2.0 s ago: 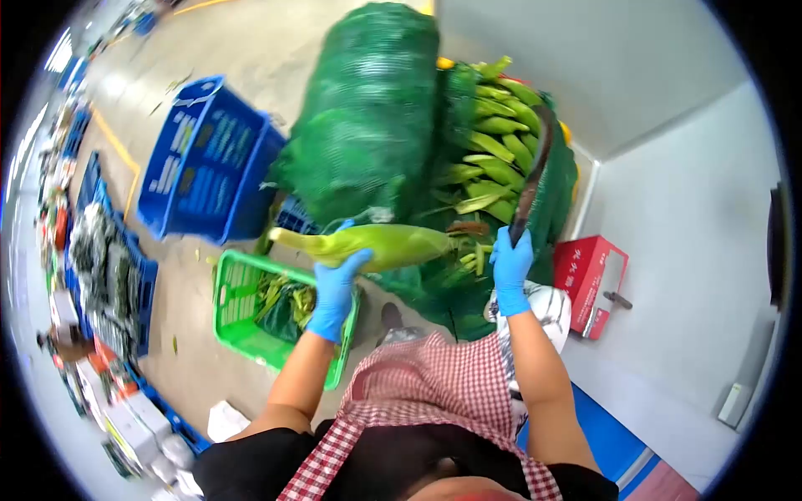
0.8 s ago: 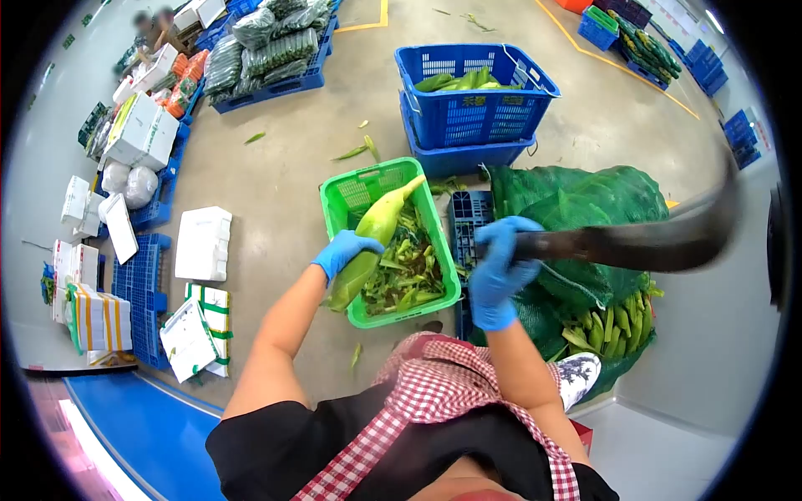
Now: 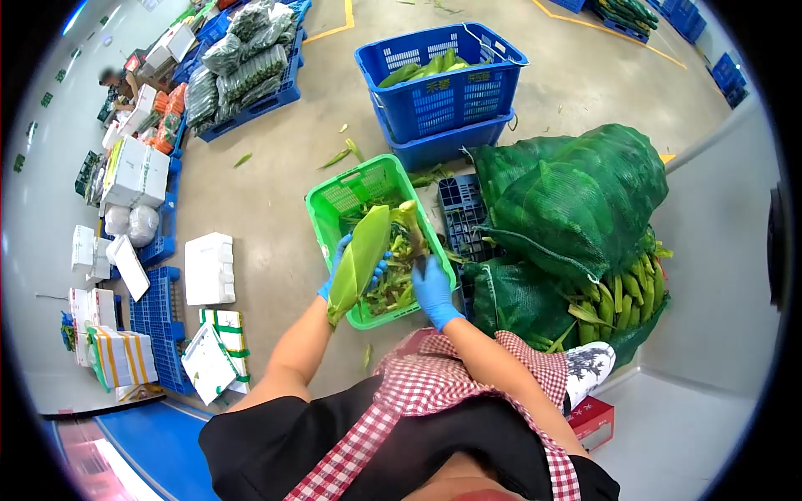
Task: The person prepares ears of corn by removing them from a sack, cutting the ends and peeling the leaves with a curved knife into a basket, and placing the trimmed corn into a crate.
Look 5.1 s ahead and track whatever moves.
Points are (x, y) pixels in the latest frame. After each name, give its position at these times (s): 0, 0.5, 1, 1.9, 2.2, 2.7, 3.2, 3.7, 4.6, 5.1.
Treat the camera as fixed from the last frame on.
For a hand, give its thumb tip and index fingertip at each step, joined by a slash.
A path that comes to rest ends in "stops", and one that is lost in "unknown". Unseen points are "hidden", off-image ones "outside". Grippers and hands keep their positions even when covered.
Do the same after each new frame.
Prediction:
curved knife: (417, 240) (506, 263) (664, 341) (658, 354) (585, 264) (432, 288) (399, 288) (523, 276) (645, 368) (649, 336)
ear of corn: (360, 259) (397, 75) hidden hidden hidden hidden hidden hidden hidden hidden
ear of corn: hidden hidden hidden (597, 313) (509, 271) (318, 260) (301, 226) (423, 53) hidden hidden
ear of corn: (620, 308) (620, 308) (620, 308) (620, 308) hidden hidden hidden hidden (617, 314) (584, 318)
left hand: (347, 236)/(389, 252) (379, 85)/(401, 86) (602, 332)/(597, 333) (586, 331)/(591, 316) (516, 277)/(515, 270) (315, 246)/(320, 240) (293, 226)/(290, 217) (448, 91)/(456, 90) (599, 309)/(609, 297) (547, 327)/(542, 321)
right hand: (419, 275)/(427, 270) (504, 304)/(508, 307) (639, 346)/(635, 349) (632, 356)/(629, 359) (567, 306)/(572, 307) (436, 319)/(448, 316) (405, 313)/(415, 311) (516, 317)/(519, 321) (636, 370)/(633, 370) (626, 345)/(623, 346)

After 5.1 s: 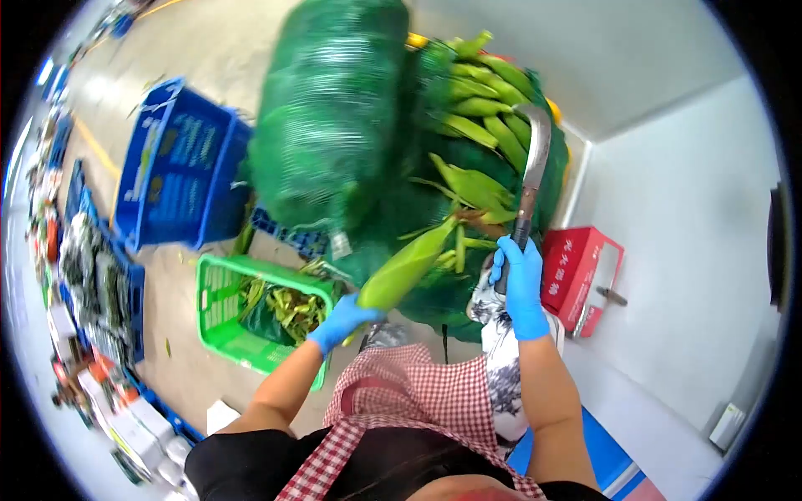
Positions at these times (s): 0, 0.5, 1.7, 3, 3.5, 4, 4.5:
curved knife: (530, 188) (263, 373) (257, 352) (578, 203) (306, 247) (266, 375) (254, 405)
ear of corn: (403, 269) (192, 453) (176, 411) hidden hidden hidden hidden
ear of corn: hidden hidden hidden (477, 212) (282, 335) (191, 447) (180, 410)
left hand: (381, 312)/(381, 299) (224, 465)/(224, 455) (161, 398)/(169, 387) (471, 223)/(463, 204) (278, 370)/(279, 355) (205, 469)/(194, 446) (175, 417)/(169, 410)
right hand: (500, 239)/(500, 242) (286, 389)/(295, 378) (291, 381)/(300, 372) (556, 222)/(553, 229) (326, 310)/(338, 303) (286, 395)/(293, 380) (271, 414)/(280, 403)

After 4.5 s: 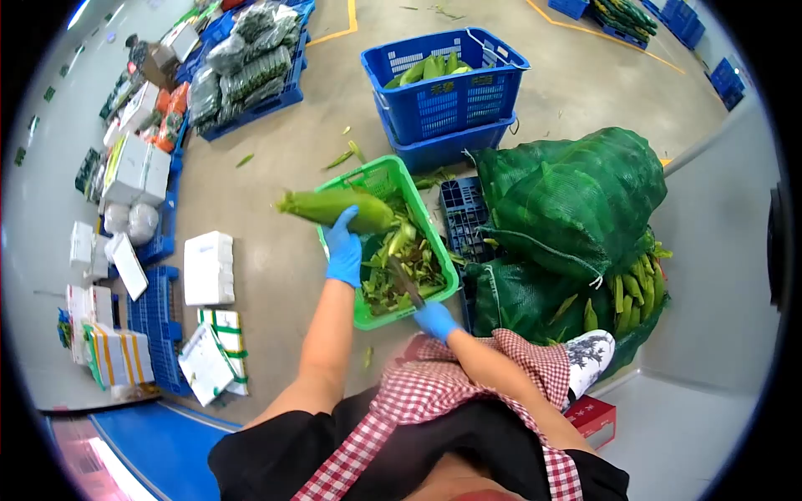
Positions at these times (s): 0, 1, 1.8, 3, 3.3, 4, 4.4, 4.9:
curved knife: (407, 282) (655, 351) (636, 328) (416, 275) (512, 266) (654, 343) (649, 346) (639, 353)
ear of corn: (590, 317) (590, 317) (559, 311) (357, 183) (410, 96) hidden hidden hidden
open green mesh sack: (576, 311) (576, 311) (576, 311) (576, 311) (576, 311) (576, 311) (570, 302) (587, 295)
left hand: (349, 209)/(338, 197) (596, 324)/(601, 315) (558, 316)/(554, 312) (372, 184)/(352, 171) (396, 96)/(403, 97) (608, 299)/(613, 274) (589, 255)/(591, 240) (590, 277)/(590, 282)
right hand: (418, 301)/(427, 302) (646, 351)/(641, 352) (621, 338)/(618, 342) (422, 288)/(429, 286) (507, 301)/(511, 307) (639, 342)/(636, 344) (636, 350)/(633, 352) (627, 352)/(623, 353)

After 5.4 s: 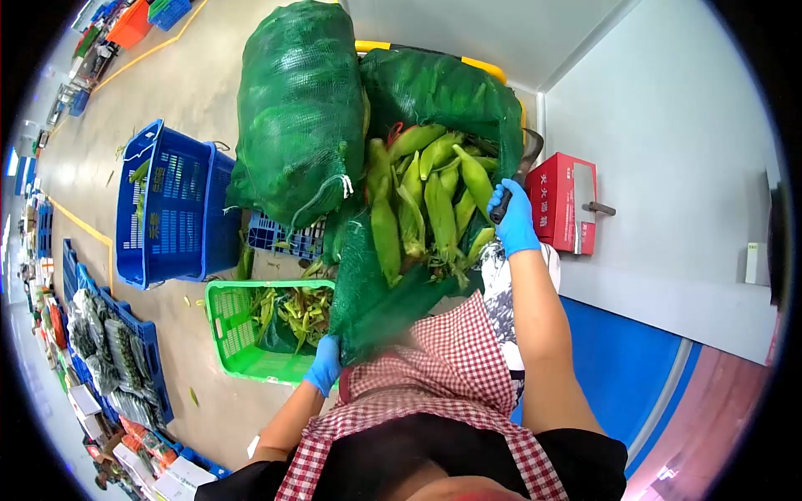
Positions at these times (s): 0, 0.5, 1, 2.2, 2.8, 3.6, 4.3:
curved knife: (520, 173) (542, 147) (569, 178) (521, 122) (267, 359) (257, 341) (477, 135)
open green mesh sack: (382, 288) (381, 285) (374, 262) stops
ear of corn: hidden hidden hidden (402, 202) (238, 436) (204, 395) hidden
left hand: (338, 322)/(351, 317) (326, 273)/(320, 270) (470, 216)/(466, 210) (407, 205)/(414, 206) (239, 436)/(235, 421) (191, 391)/(193, 382) (331, 243)/(338, 243)
right hand: (505, 178)/(503, 184) (524, 152)/(520, 158) (557, 175)/(552, 178) (496, 156)/(498, 156) (293, 366)/(296, 352) (290, 354)/(299, 343) (467, 194)/(471, 195)

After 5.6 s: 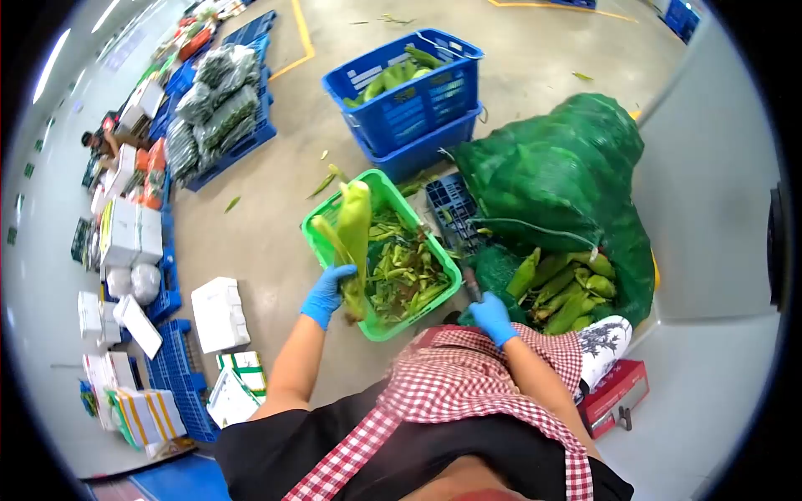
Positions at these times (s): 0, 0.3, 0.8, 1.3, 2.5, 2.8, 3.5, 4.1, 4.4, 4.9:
curved knife: (466, 272) (482, 158) (396, 279) (502, 255) (650, 283) (589, 257) (425, 190) (442, 210) (436, 210) (480, 240)
ear of corn: (353, 244) (306, 196) (323, 191) (386, 61) hidden hidden hidden hidden hidden hidden
ear of corn: hidden hidden hidden hidden (563, 276) (452, 231) (363, 231) (312, 220) (317, 192) (341, 86)
left hand: (350, 263)/(356, 251) (306, 198)/(304, 188) (332, 188)/(329, 181) (361, 79)/(365, 73) (549, 294)/(551, 289) (441, 258)/(433, 236) (357, 265)/(352, 250) (306, 220)/(312, 210) (325, 192)/(310, 182) (347, 97)/(355, 95)
right hand: (473, 305)/(478, 303) (450, 231)/(456, 231) (409, 293)/(418, 293) (503, 295)/(504, 296) (624, 297)/(623, 299) (538, 253)/(540, 255) (440, 223)/(446, 222) (455, 250)/(462, 247) (414, 230)/(421, 230) (487, 277)/(491, 279)

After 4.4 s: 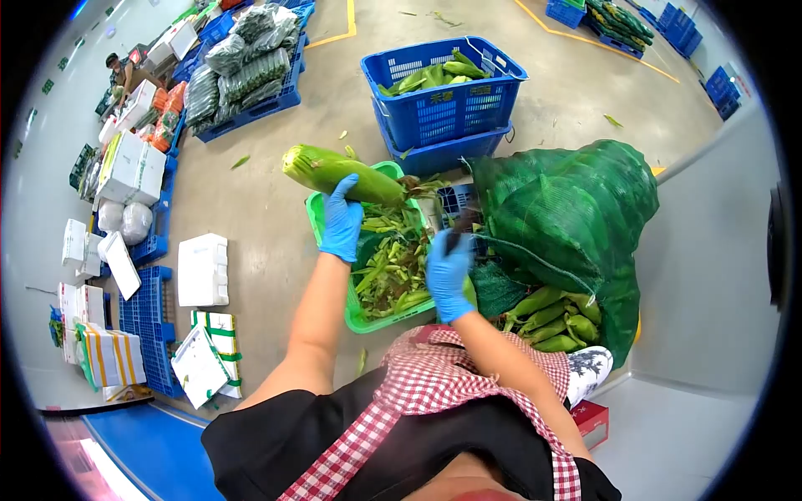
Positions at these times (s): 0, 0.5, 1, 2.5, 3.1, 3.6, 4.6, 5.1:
curved knife: (461, 225) (491, 262) (559, 311) (434, 179) (460, 257) (630, 337) (624, 335) (455, 307)
ear of corn: (343, 177) (392, 75) hidden hidden hidden hidden hidden hidden
ear of corn: (469, 292) (469, 292) (469, 292) (321, 213) (360, 175) hidden hidden hidden
ear of corn: hidden hidden hidden hidden hidden hidden (532, 325) (370, 247)
left hand: (352, 179)/(339, 165) (395, 87)/(403, 87) (479, 289)/(475, 296) (328, 218)/(329, 208) (349, 155)/(360, 150) (533, 281)/(529, 286) (510, 330)/(513, 331) (347, 289)/(362, 266)
right hand: (435, 240)/(442, 241) (490, 299)/(493, 301) (557, 349)/(557, 350) (442, 244)/(448, 243) (465, 303)/(471, 305) (598, 357)/(597, 360) (591, 349)/(591, 352) (460, 333)/(466, 331)

